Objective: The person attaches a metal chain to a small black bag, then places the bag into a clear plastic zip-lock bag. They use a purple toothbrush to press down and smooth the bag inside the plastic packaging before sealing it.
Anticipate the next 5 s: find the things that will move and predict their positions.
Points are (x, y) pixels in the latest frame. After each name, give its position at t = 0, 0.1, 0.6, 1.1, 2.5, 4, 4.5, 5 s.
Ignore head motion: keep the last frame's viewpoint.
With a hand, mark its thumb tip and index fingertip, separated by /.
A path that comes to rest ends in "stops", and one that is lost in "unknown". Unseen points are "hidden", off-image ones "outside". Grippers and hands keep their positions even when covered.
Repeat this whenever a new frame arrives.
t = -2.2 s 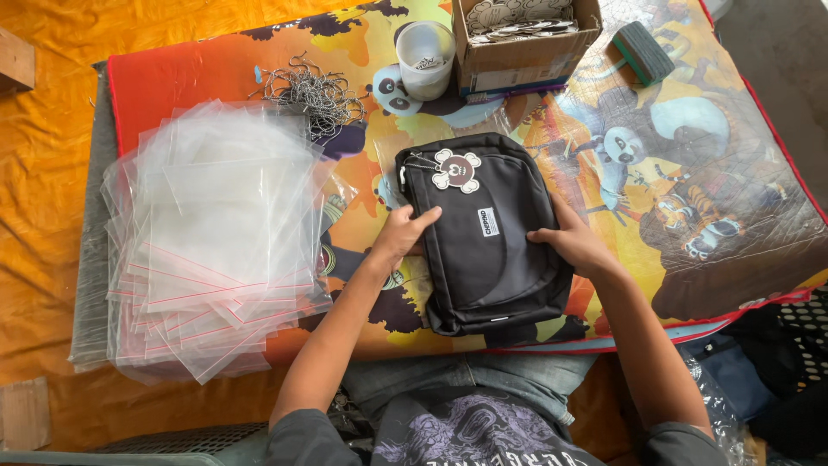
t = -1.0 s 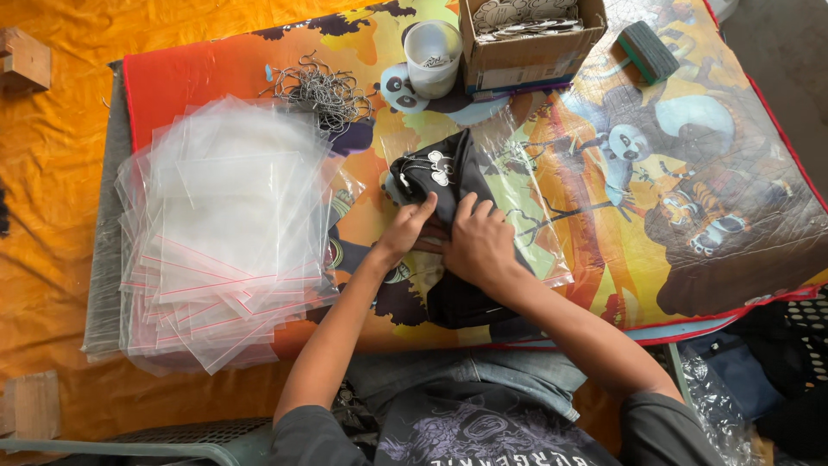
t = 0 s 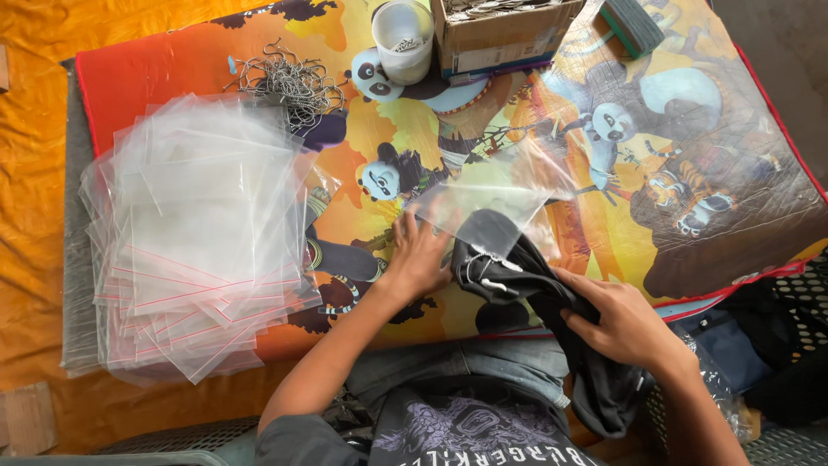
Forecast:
small black bag with skull tag: (556, 311) (558, 311) (562, 314) (531, 252) (537, 254) (512, 252) (502, 253) (497, 246)
clear plastic zip-lock bag: (489, 205) (483, 191) (460, 205) (453, 208) (471, 196) (491, 186) (480, 200) (473, 193)
left hand: (444, 266)/(458, 222) (459, 247)/(452, 210) (418, 157)/(392, 145) (442, 159)/(434, 138) (464, 288)/(464, 281) (528, 248)/(527, 254) (508, 287)/(480, 250) (491, 289)/(470, 263)
right hand: (569, 316)/(553, 274) (568, 321)/(552, 275) (578, 320)/(559, 279) (542, 258)/(528, 222) (542, 241)/(536, 211) (520, 256)/(542, 254) (535, 238)/(540, 236) (539, 279)/(545, 240)

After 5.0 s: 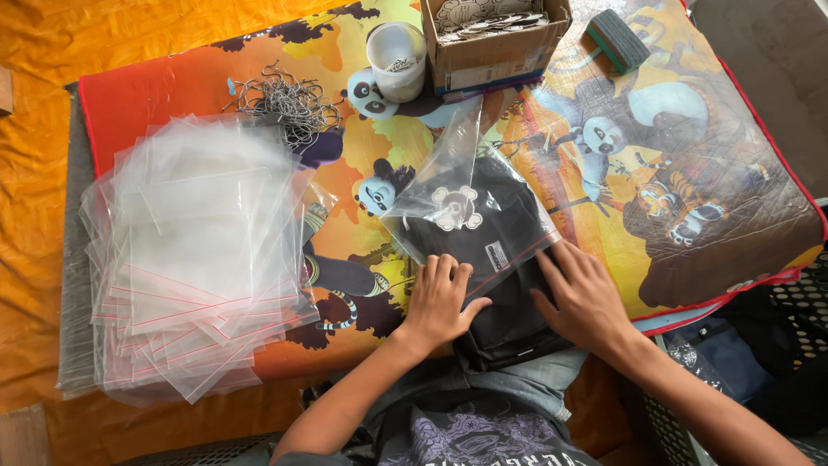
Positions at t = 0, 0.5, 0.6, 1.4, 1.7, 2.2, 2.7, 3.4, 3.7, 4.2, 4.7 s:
small black bag with skull tag: (492, 259) (491, 256) (489, 253) (478, 252) (457, 235) (463, 237) (456, 226) (452, 216) (450, 210) (446, 200) (446, 197)
clear plastic zip-lock bag: (466, 207) (462, 210) (459, 205) (454, 216) (453, 209) (457, 206) (450, 204) stops
left hand: (487, 301)/(465, 276) (471, 293)/(469, 292) (472, 295)/(472, 293) (550, 201)/(538, 202) (566, 221)/(559, 217) (470, 339)/(450, 257) (456, 327)/(423, 284) (417, 321)/(420, 291) (418, 308)/(415, 307) (443, 301)/(418, 310) (418, 295)/(407, 317)
right hand: (533, 291)/(538, 252) (573, 287)/(579, 283) (569, 273)/(569, 270) (561, 241)/(557, 229) (546, 242)/(540, 238) (527, 295)/(528, 271) (524, 309)/(524, 247) (524, 286)/(523, 248) (521, 283)/(520, 249) (513, 266)/(515, 254) (519, 261)/(523, 264)

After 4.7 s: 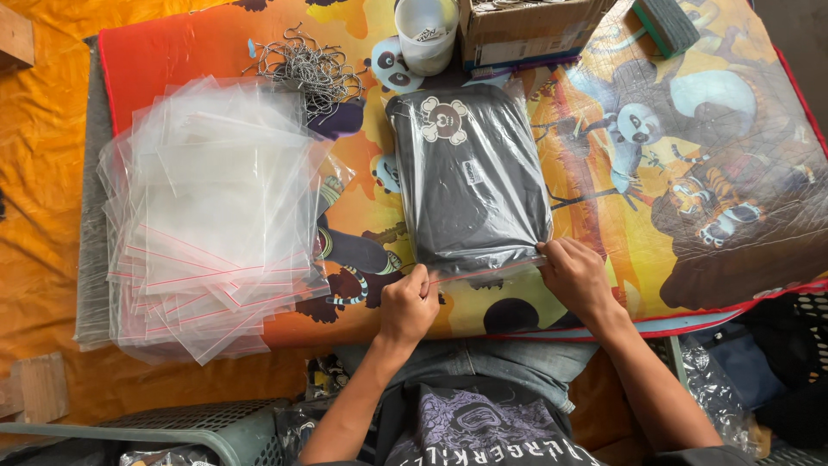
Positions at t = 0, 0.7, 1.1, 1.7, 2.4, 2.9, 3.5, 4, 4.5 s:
white NAWRI label sticker: hidden hidden hidden hidden hidden hidden (436, 11) (469, 83) (525, 275)
left hand: (433, 277)/(420, 299) (440, 281)/(436, 295) (434, 284)/(432, 293) (458, 258)/(438, 259) (451, 189)/(450, 182) (452, 194)/(447, 185) (452, 187)/(453, 186) (445, 203)/(452, 196) (465, 267)/(458, 264)
right hand: (539, 251)/(543, 254) (548, 258)/(540, 255) (543, 258)/(540, 254) (538, 243)/(533, 231) (432, 17)/(434, 18) (432, 22)/(433, 30) outside/(467, 10) (491, 89)/(489, 87) (546, 287)/(543, 284)

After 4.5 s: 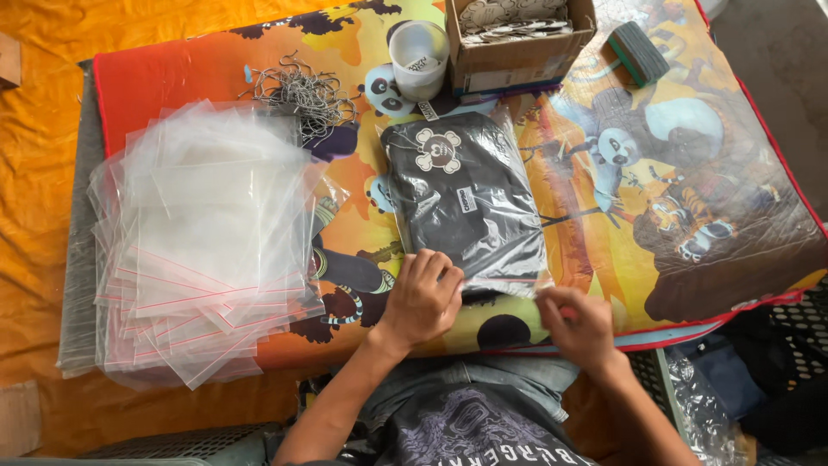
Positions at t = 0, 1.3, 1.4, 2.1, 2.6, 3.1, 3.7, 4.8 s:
white NAWRI label sticker: (517, 290) (454, 228) (454, 228) (454, 228) (454, 228) (454, 228) (454, 222) (457, 220)
white NAWRI label sticker: (428, 111) (428, 111) (428, 111) (418, 37) hidden hidden hidden hidden
left hand: (461, 283)/(453, 281) (445, 293)/(445, 259) (445, 296)/(444, 260) (443, 296)/(441, 262) (448, 297)/(444, 261) (450, 301)/(430, 250) (452, 297)/(417, 286) (445, 290)/(427, 291)
right hand: (539, 301)/(536, 299) (440, 154)/(446, 149) (432, 144)/(435, 138) (430, 65)/(425, 53) (476, 189)/(468, 174) (543, 293)/(544, 275) (558, 281)/(554, 281) (558, 280)/(558, 278)

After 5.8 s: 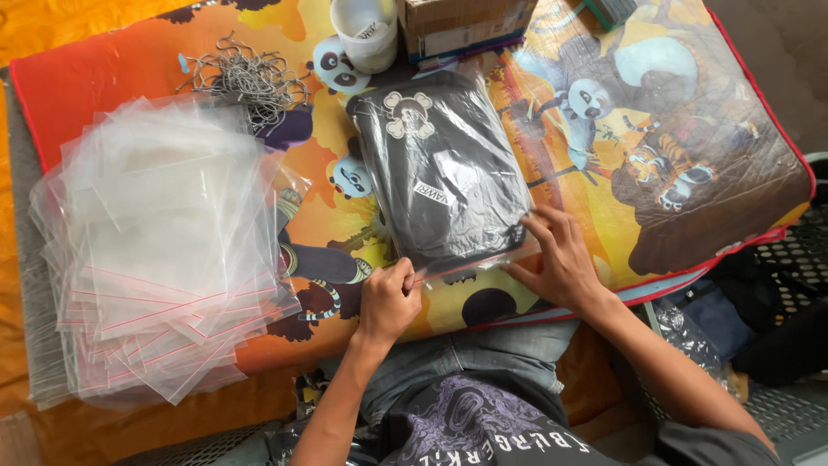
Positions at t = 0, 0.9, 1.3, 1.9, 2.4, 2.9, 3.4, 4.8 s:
left hand: (419, 278)/(403, 291) (413, 279)/(401, 283) (423, 273)/(406, 270) (406, 271)/(395, 283) stops
right hand: (506, 259)/(520, 215) (514, 241)/(509, 237) (505, 242)/(513, 236) (529, 247)/(529, 242) (533, 244)/(530, 246) (536, 244)/(532, 247) (526, 246)/(527, 247) (514, 245)/(518, 244)

